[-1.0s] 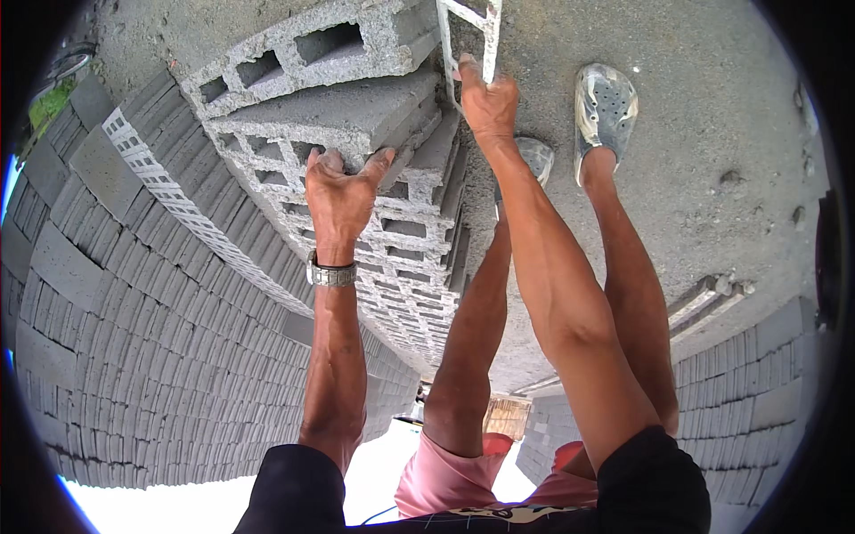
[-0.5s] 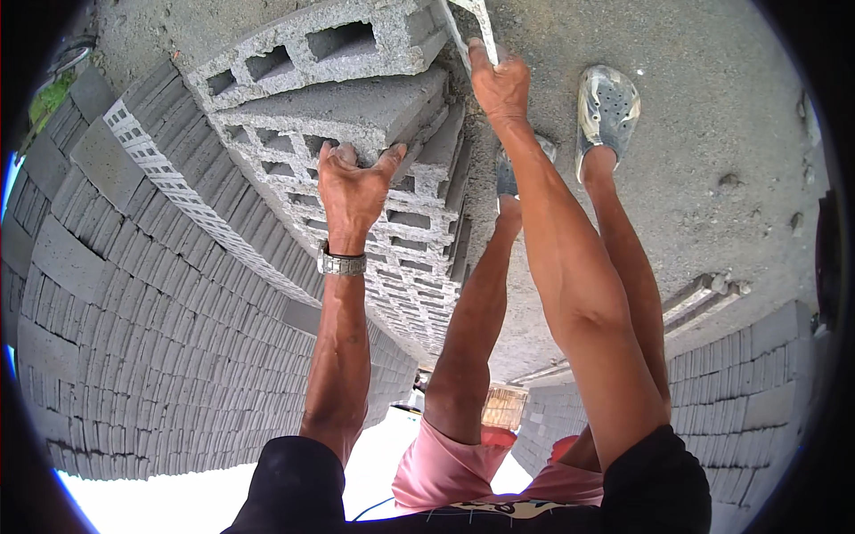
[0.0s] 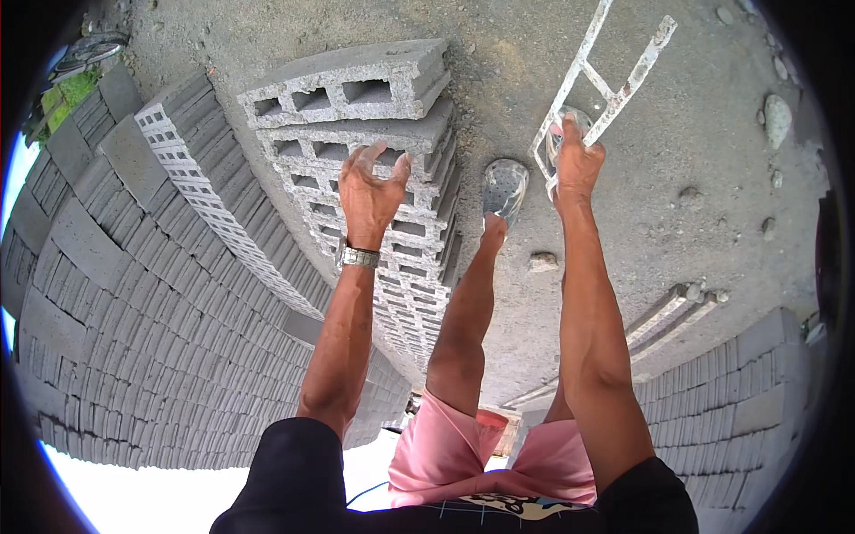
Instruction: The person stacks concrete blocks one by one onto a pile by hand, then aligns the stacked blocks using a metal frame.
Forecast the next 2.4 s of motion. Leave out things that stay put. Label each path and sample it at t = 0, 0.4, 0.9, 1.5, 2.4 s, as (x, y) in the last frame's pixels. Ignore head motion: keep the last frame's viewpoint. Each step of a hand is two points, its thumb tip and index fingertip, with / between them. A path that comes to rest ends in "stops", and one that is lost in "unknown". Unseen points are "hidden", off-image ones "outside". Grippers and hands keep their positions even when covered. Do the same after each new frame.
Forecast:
white metal frame: (600, 85) (591, 17) (600, 1) (589, 5) (674, 335)
gray hollow concrete block: (347, 85) (317, 86) (322, 90) (333, 90) (297, 134)
left hand: (408, 158)/(375, 143) (422, 85)/(390, 105) (381, 112)/(349, 140) (413, 118)/(381, 132) (403, 347)/(399, 334)
right hand: (561, 118)/(550, 126) (552, 56)/(540, 70) (504, 1)/(487, 11) (525, 29)/(513, 41) (673, 357)/(680, 352)

